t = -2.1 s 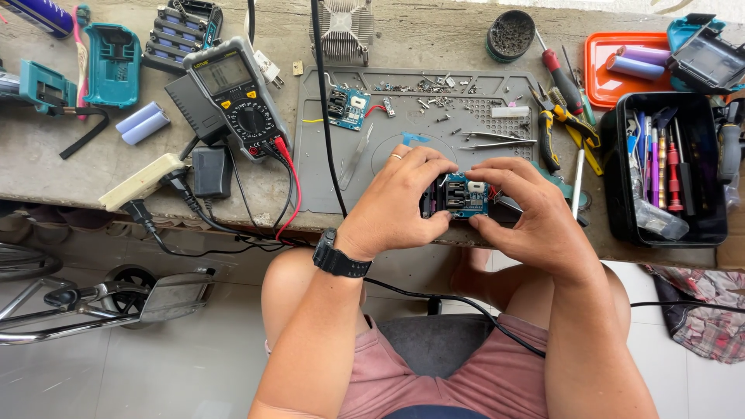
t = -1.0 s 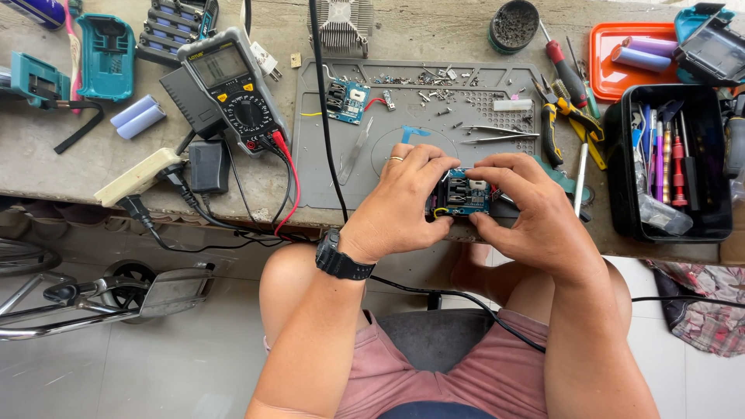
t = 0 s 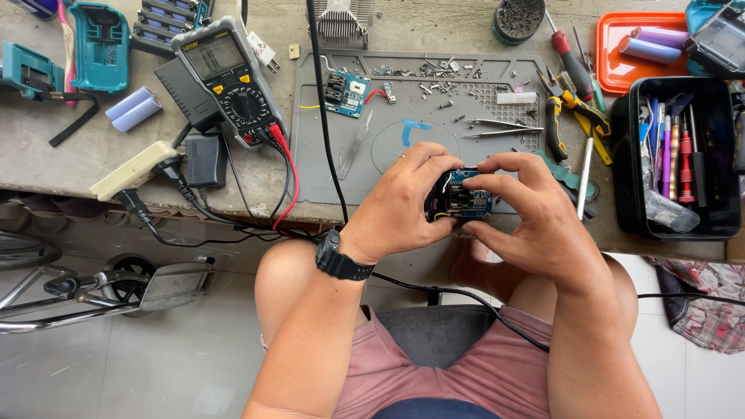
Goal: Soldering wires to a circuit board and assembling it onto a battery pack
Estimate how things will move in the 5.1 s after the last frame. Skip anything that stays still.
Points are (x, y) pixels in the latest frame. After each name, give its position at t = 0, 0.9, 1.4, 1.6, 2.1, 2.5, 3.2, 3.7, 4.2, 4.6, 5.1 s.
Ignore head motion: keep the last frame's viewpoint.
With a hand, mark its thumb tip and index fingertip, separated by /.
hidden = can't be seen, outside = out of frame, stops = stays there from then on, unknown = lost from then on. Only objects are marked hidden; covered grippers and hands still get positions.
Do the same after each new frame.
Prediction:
blue circuit board with black terminal block: (467, 194) (467, 195) (469, 195) (507, 173) (529, 185) (519, 167) (415, 27) (419, 34) (423, 40) stops
black and white soldering iron: hidden hidden hidden hidden hidden outside outside outside (588, 238) (565, 233) (555, 239)
left hand: (452, 215)/(462, 165) (450, 216)/(461, 169) (443, 221)/(453, 167) (450, 227)/(454, 147) (417, 181)/(421, 173) (419, 182)/(421, 188) (401, 199)/(400, 202) (253, 162)/(269, 154) (437, 230)/(445, 161) (434, 199)/(420, 136) (426, 177)/(405, 110)
right hand: (471, 220)/(466, 182) (473, 216)/(470, 188) (467, 217)/(475, 192) (498, 195)/(520, 160) (514, 194)/(543, 165) (498, 180)/(531, 145) (405, 26)/outside outside (597, 244)/(598, 228) (563, 242)/(565, 219) (559, 252)/(562, 229)

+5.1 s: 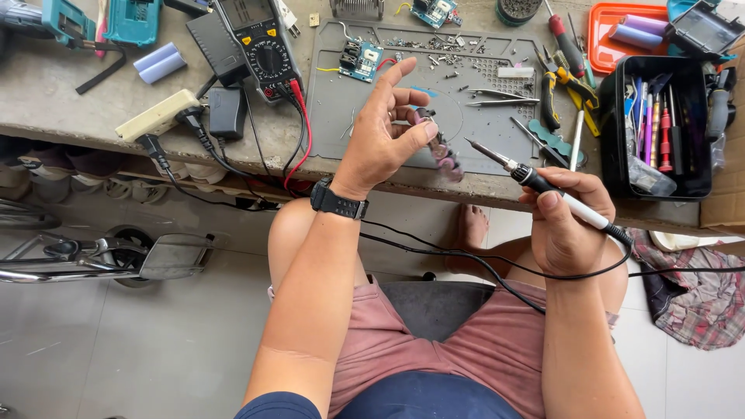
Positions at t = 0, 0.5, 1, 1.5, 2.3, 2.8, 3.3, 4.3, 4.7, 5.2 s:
pink-cell battery pack in black holder: (435, 142) (425, 151) (425, 152) (424, 149) (421, 144) (428, 147) (428, 146) (428, 121) (420, 121) (421, 124)
black and white soldering iron: (545, 189) (525, 199) (517, 198) (511, 198) (518, 198) (507, 199) (506, 199) (538, 194) (531, 193) (503, 207)
left hand: (431, 128)/(414, 66) (428, 117)/(413, 83) (423, 116)/(415, 88) (422, 114)/(416, 87) (410, 107)/(421, 102) (421, 110)/(429, 107) (418, 107)/(424, 101) (434, 141)/(420, 83) (425, 147)/(394, 88) (422, 160)/(418, 115)
right hand: (548, 199)/(552, 181) (518, 205)/(531, 193) (511, 200)/(524, 188) (496, 205)/(515, 193) (505, 205)/(522, 188) (493, 207)/(508, 189) (488, 203)/(499, 195) (527, 187)/(545, 178) (516, 186)/(531, 176) (490, 202)/(502, 194)

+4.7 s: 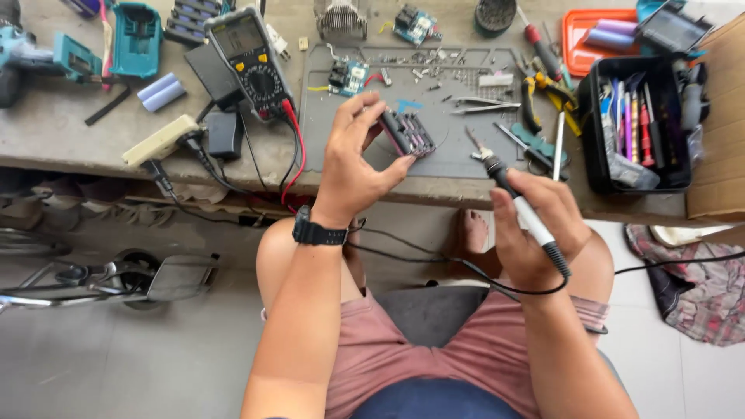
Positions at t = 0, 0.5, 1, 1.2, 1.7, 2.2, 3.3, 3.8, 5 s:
pink-cell battery pack in black holder: (406, 133) (407, 135) (421, 138) (419, 139) (422, 139) (408, 133) (426, 140) (430, 140) (395, 140)
black and white soldering iron: (513, 194) (489, 209) (486, 210) (484, 211) (481, 211) (514, 205) (473, 195) (471, 193) (500, 205)
left hand: (412, 157)/(380, 103) (411, 169)/(403, 127) (415, 176)/(431, 146) (412, 177)/(428, 148) (412, 178)/(429, 151) (409, 167)/(402, 124) (413, 176)/(438, 153) (413, 177)/(444, 156) (375, 114)/(377, 109)
right hand: (498, 188)/(513, 178) (477, 206)/(488, 196) (471, 203)/(479, 197) (468, 204)/(474, 197) (466, 202)/(473, 197) (498, 191)/(505, 184) (456, 188)/(463, 178) (457, 185)/(463, 174) (487, 207)/(498, 196)

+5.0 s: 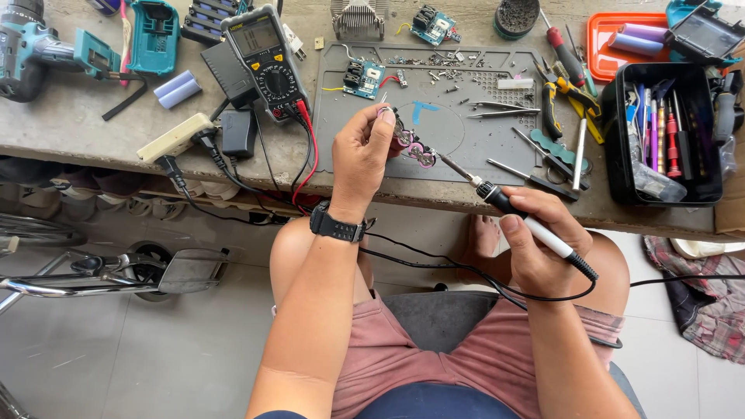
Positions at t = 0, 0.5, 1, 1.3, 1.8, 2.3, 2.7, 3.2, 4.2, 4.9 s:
pink-cell battery pack in black holder: (409, 142) (407, 143) (406, 140) (405, 141) (404, 137) (403, 137) (403, 138) (399, 136) (450, 146) (455, 148)
black and white soldering iron: (516, 213) (510, 213) (598, 211) (522, 217) (501, 217) (499, 217) (500, 217) (532, 217) (528, 202) (523, 216)
left hand: (389, 115)/(392, 110) (386, 115)/(394, 112) (380, 113)/(395, 116) (370, 115)/(386, 108) (373, 113)/(389, 109) (372, 113)/(391, 109) (372, 112)/(390, 109) (362, 111)/(376, 104) (419, 182)/(465, 154) (431, 188)/(473, 164)
right hand: (503, 214)/(514, 203) (497, 216)/(510, 204) (589, 210)/(610, 199) (506, 210)/(519, 202) (486, 216)/(498, 205) (486, 215)/(495, 204) (484, 214)/(493, 205) (513, 213)/(525, 207) (515, 197)/(529, 188) (512, 211)/(520, 205)

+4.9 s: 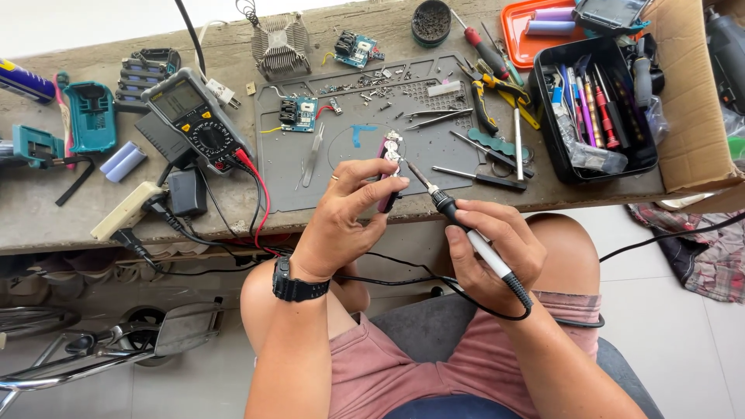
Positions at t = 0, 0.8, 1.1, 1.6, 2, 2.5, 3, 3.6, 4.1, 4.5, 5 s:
pink-cell battery pack in black holder: (390, 169) (391, 170) (374, 162) (358, 179) (360, 183) (366, 186) (367, 186) (349, 181) (340, 178) (265, 170) (258, 172)
black and white soldering iron: (462, 226) (463, 226) (468, 225) (476, 218) (460, 221) (454, 221) (450, 220) (477, 220) (466, 192) outside outside
left hand: (379, 211)/(406, 183) (381, 208)/(408, 180) (383, 198)/(369, 150) (332, 164)/(335, 144) (330, 155)/(344, 151) (340, 160)/(352, 149) (340, 161)/(352, 150) (323, 156)/(334, 152) (317, 166)/(313, 147) (223, 178)/(227, 150) (214, 180)/(220, 152)
right hand: (450, 223)/(457, 215) (453, 223)/(458, 217) (454, 213)/(459, 207) (474, 209)/(482, 200) (460, 214)/(466, 205) (451, 215)/(461, 205) (449, 214)/(457, 205) (475, 209)/(482, 200) (470, 174)/(482, 156) outside outside

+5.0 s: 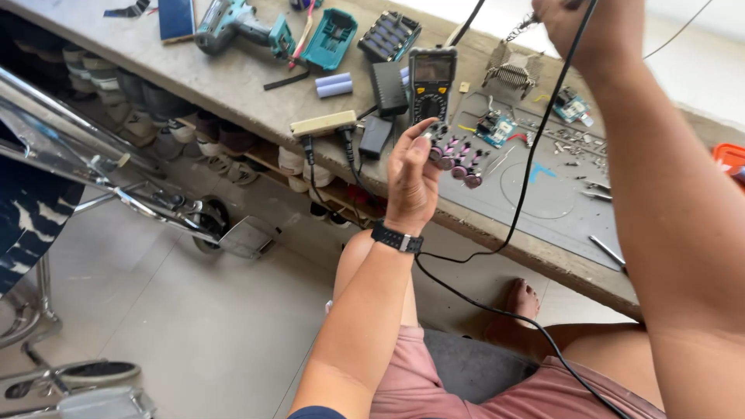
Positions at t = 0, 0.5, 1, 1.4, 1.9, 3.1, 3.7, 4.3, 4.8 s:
pink-cell battery pack in black holder: (455, 156) (472, 160) (528, 163) (599, 155) (610, 175) (505, 196) (497, 184) (544, 203) (553, 213)
black and white soldering iron: (547, 10) hidden hidden hidden hidden (524, 30) stops
left hand: (423, 142)/(432, 123) (441, 142)/(451, 125) (498, 144)/(507, 122) (570, 137)/(572, 107) (585, 158)/(586, 133) (480, 180)/(487, 157) (464, 169)/(478, 150) (519, 199)/(526, 164) (533, 235)/(541, 175)

